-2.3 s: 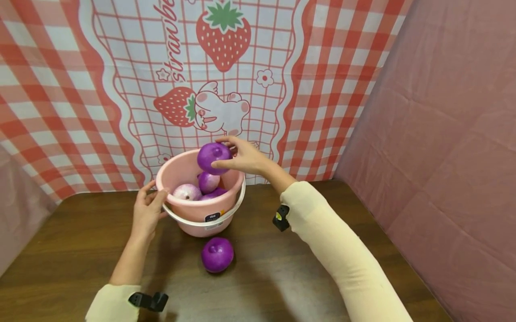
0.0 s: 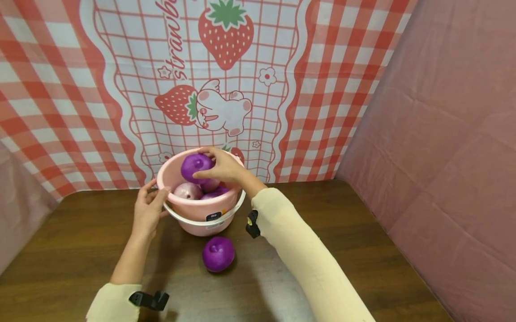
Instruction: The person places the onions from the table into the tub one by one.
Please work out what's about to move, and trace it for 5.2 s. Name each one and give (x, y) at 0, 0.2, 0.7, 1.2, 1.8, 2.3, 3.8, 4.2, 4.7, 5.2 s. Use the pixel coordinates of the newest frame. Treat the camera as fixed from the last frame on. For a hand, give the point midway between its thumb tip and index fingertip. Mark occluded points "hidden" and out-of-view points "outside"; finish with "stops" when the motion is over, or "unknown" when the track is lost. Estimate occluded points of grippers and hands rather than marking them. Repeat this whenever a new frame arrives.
purple onion: (197, 168) (199, 176) (199, 183) stops
right hand: (202, 163) (202, 164) (205, 163) (216, 158) (230, 155) (241, 156) (255, 190) (254, 208) (245, 227) (239, 233)

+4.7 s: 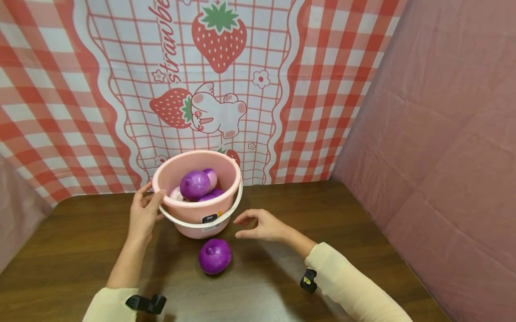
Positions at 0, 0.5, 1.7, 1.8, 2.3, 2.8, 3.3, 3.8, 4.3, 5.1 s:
purple onion: (214, 256) (214, 256) (215, 257) (215, 257) (223, 251) (232, 244) (241, 238) (251, 226) (255, 211) (257, 186)
right hand: (241, 228) (235, 235) (218, 252) (218, 252) (225, 246) (236, 239) (245, 232) (254, 221) (259, 206) (263, 180)

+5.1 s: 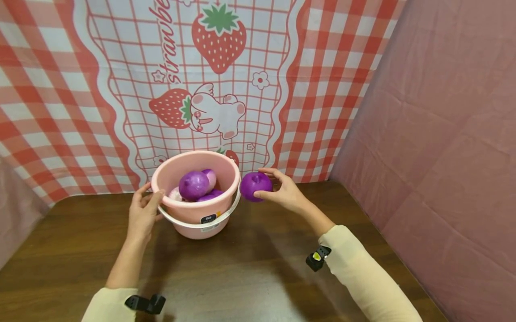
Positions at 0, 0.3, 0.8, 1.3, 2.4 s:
purple onion: (256, 186) (254, 178) (244, 166) (235, 162) hidden
right hand: (262, 181) (260, 172) (249, 161) (239, 156) unknown

